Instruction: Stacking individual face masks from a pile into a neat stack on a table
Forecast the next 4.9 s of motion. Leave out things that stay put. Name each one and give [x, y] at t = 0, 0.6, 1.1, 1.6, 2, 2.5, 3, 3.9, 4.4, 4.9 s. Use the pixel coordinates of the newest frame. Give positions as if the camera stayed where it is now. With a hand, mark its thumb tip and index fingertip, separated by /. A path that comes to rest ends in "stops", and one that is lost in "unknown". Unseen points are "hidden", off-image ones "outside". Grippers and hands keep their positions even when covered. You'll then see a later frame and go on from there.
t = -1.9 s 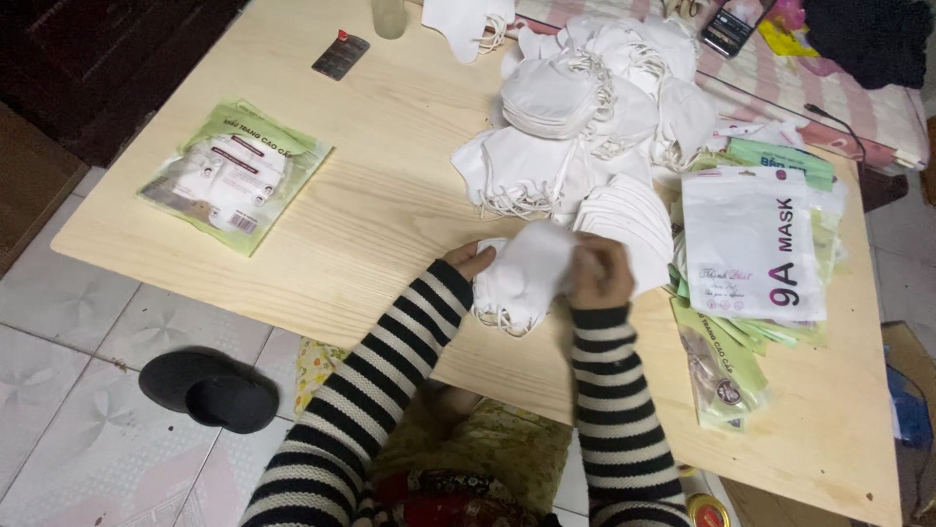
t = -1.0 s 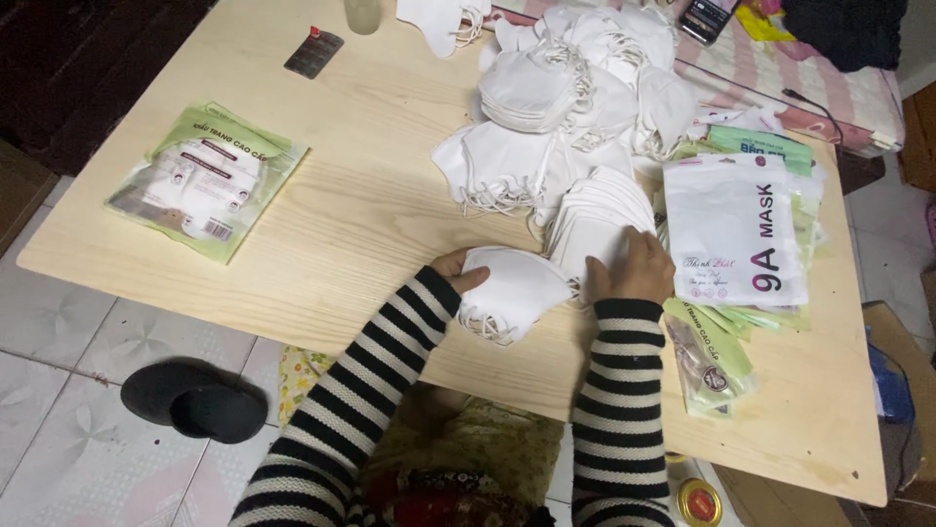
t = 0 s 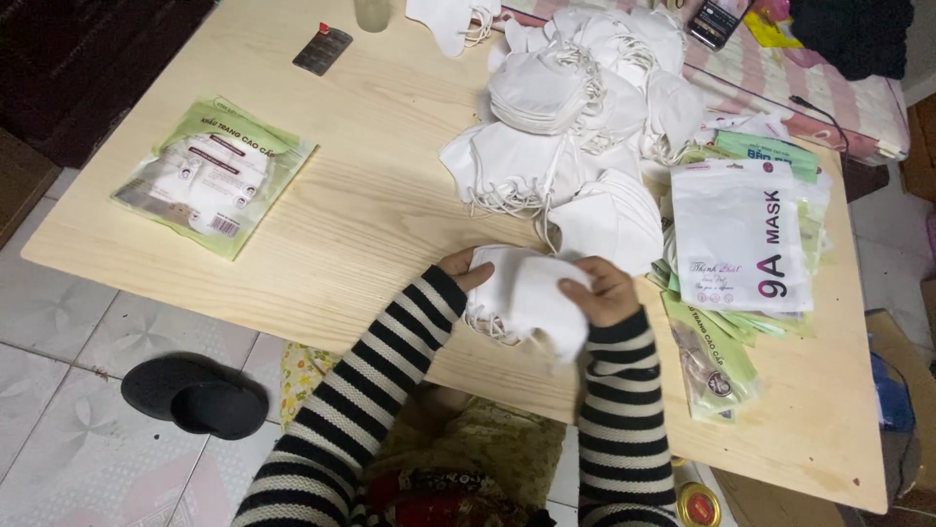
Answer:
white face mask: [544, 302] [519, 290] [519, 290] hidden hidden hidden hidden hidden hidden hidden
white face mask: [597, 233] [588, 233] [606, 240] [521, 287] [522, 288] [522, 288] hidden hidden hidden hidden
white face mask: hidden hidden hidden [602, 240] [602, 240] [606, 247] [542, 281] [521, 288] [521, 288] hidden
white face mask: hidden hidden hidden hidden hidden hidden hidden [603, 237] [601, 249] [549, 280]
right hand: [551, 282]/[562, 264] [616, 243]/[621, 244] [635, 244]/[642, 243] [547, 268]/[550, 265] [606, 243]/[624, 238] [632, 247]/[645, 248] [581, 262]/[587, 255] [600, 258]/[645, 230] [635, 248]/[638, 250] [583, 250]/[589, 248]

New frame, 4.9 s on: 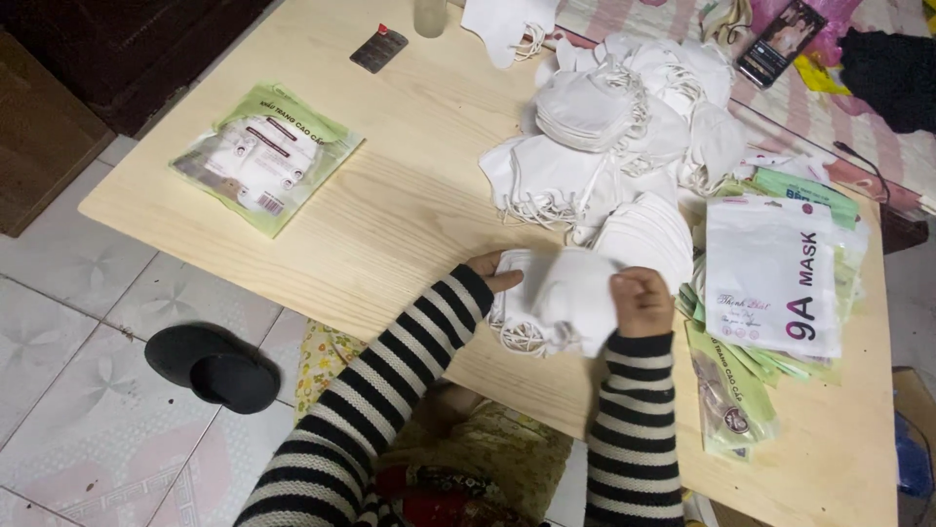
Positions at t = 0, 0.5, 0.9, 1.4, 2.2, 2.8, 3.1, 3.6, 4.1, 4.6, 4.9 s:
white face mask: [578, 296] [546, 293] [543, 294] [540, 296] [540, 296] [544, 293] [544, 293] [544, 293] hidden hidden hidden
white face mask: hidden hidden hidden hidden [632, 262] [632, 262] [624, 266] [620, 286] [543, 301] [588, 296] [542, 300]
right hand: [615, 270]/[621, 269] [551, 289]/[571, 266] [552, 290]/[574, 269] [551, 290]/[571, 282] [557, 293]/[575, 276] [621, 288]/[679, 259] [650, 278]/[662, 275] [661, 279]/[674, 274] [578, 286]/[595, 283] [613, 274]/[622, 275] [576, 281]/[588, 281]

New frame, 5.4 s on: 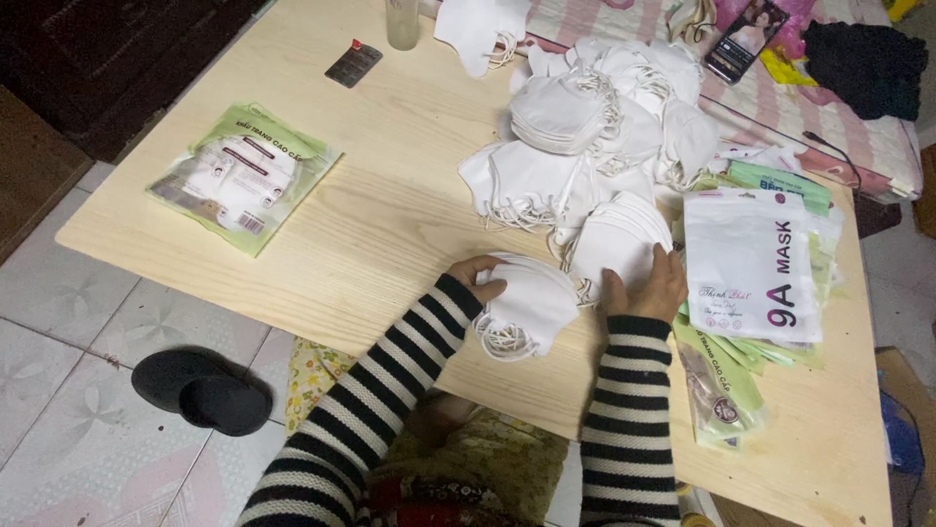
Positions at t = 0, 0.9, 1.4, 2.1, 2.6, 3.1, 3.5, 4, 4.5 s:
white face mask: [613, 255] [558, 292] [533, 299] [533, 299] hidden hidden hidden hidden hidden
white face mask: hidden hidden [614, 249] [613, 250] [554, 283] [527, 296] [530, 294] [530, 294] hidden
white face mask: hidden hidden hidden hidden hidden [618, 250] [618, 250] [628, 257] [531, 299]
right hand: [610, 271]/[659, 244] [588, 279]/[594, 274] [613, 268]/[649, 249] [619, 269]/[643, 267] [589, 282]/[612, 249] [553, 286]/[564, 258] [605, 281]/[656, 251] [661, 272]/[669, 276] [554, 281]/[558, 275]

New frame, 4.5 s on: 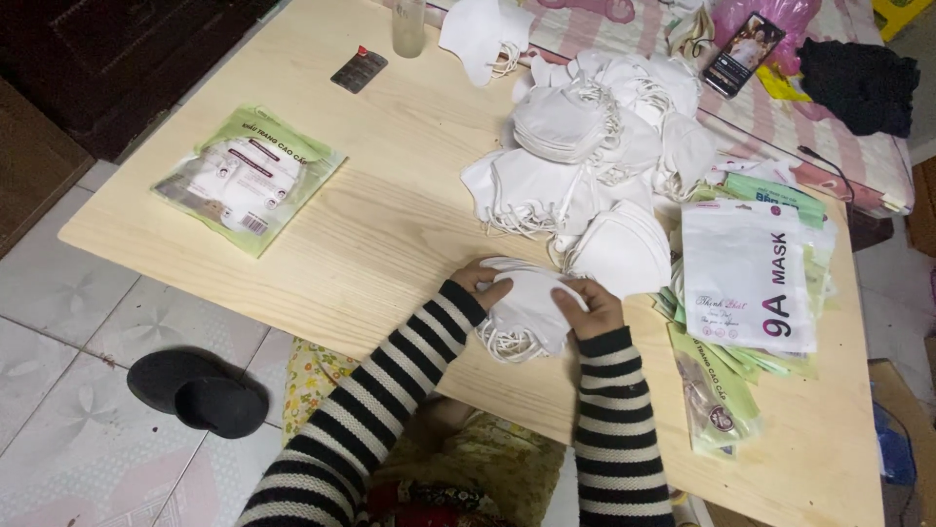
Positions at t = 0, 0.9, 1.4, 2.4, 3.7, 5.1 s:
white face mask: [620, 253] [609, 261] [627, 266] [535, 305] hidden hidden
white face mask: hidden hidden hidden [616, 253] [546, 306] [523, 278]
left hand: [511, 276]/[512, 276] [511, 278]/[509, 275] [511, 276]/[509, 274] [504, 279]/[503, 281] [498, 252]/[501, 254] [486, 256]/[490, 248]
right hand: [555, 287]/[559, 281] [640, 281]/[647, 279] [680, 283]/[683, 284] [614, 280]/[655, 254] [581, 281]/[592, 271] [559, 280]/[575, 270]

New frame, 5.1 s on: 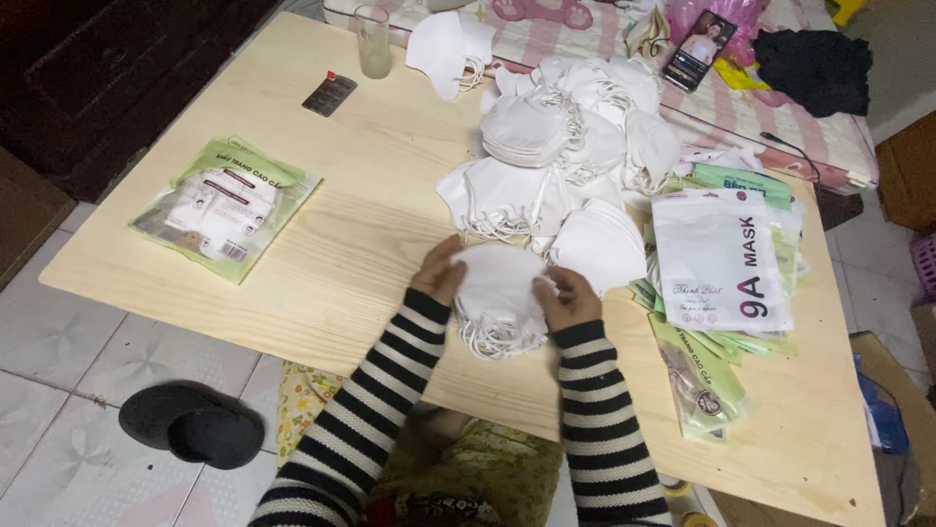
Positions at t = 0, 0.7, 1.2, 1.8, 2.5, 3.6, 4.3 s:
stack of white masks: [502, 307] [510, 320] [582, 267] [580, 255] stops
white face mask: [500, 283] [454, 258] [489, 292] [489, 292] hidden hidden hidden
white face mask: hidden hidden [583, 258] [566, 268] [502, 302] stops
white face mask: hidden hidden hidden hidden [576, 261] [569, 275] [565, 314]
left hand: [462, 264]/[465, 256] [421, 246]/[428, 253] [467, 265]/[472, 264] [465, 267]/[475, 265] [476, 273]/[484, 276] stops
right hand: [535, 281]/[550, 271] [510, 310]/[533, 269] [592, 274]/[622, 254] [601, 268]/[612, 265] [557, 274]/[556, 270] [601, 269]/[608, 265] [599, 294]/[601, 287]

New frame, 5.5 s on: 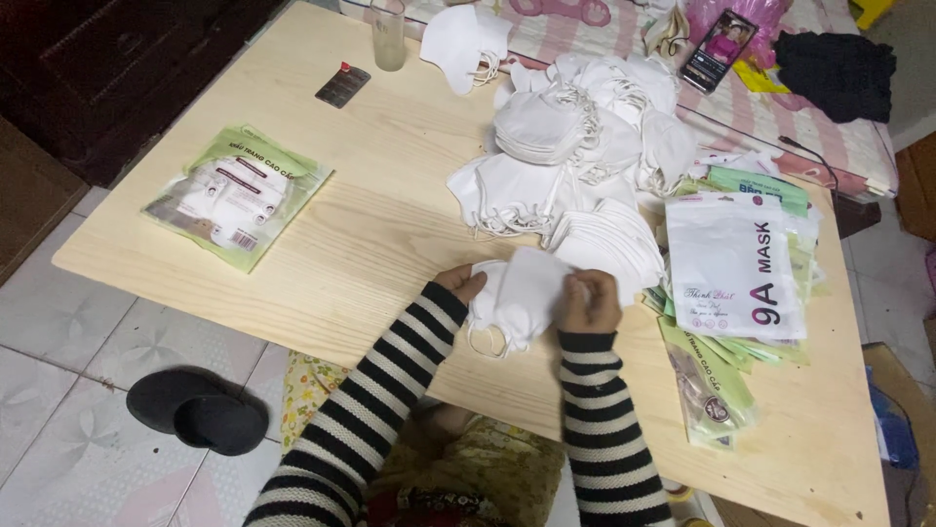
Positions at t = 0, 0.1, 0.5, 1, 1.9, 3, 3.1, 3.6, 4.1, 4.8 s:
white face mask: [531, 293] [551, 283] [513, 304] [515, 305] [515, 305] hidden hidden hidden hidden hidden
white face mask: hidden hidden hidden [587, 263] [576, 276] [512, 308] stops
white face mask: hidden hidden hidden hidden hidden [585, 272] [585, 272] [585, 272] [576, 276] [598, 320]
right hand: [575, 274]/[582, 276] [599, 274]/[608, 278] [548, 282]/[556, 279] [571, 276]/[576, 277] [599, 277]/[607, 276] [538, 285]/[538, 281] [550, 279]/[550, 274] [581, 293]/[611, 271] [587, 280]/[599, 280] [587, 294]/[589, 279]

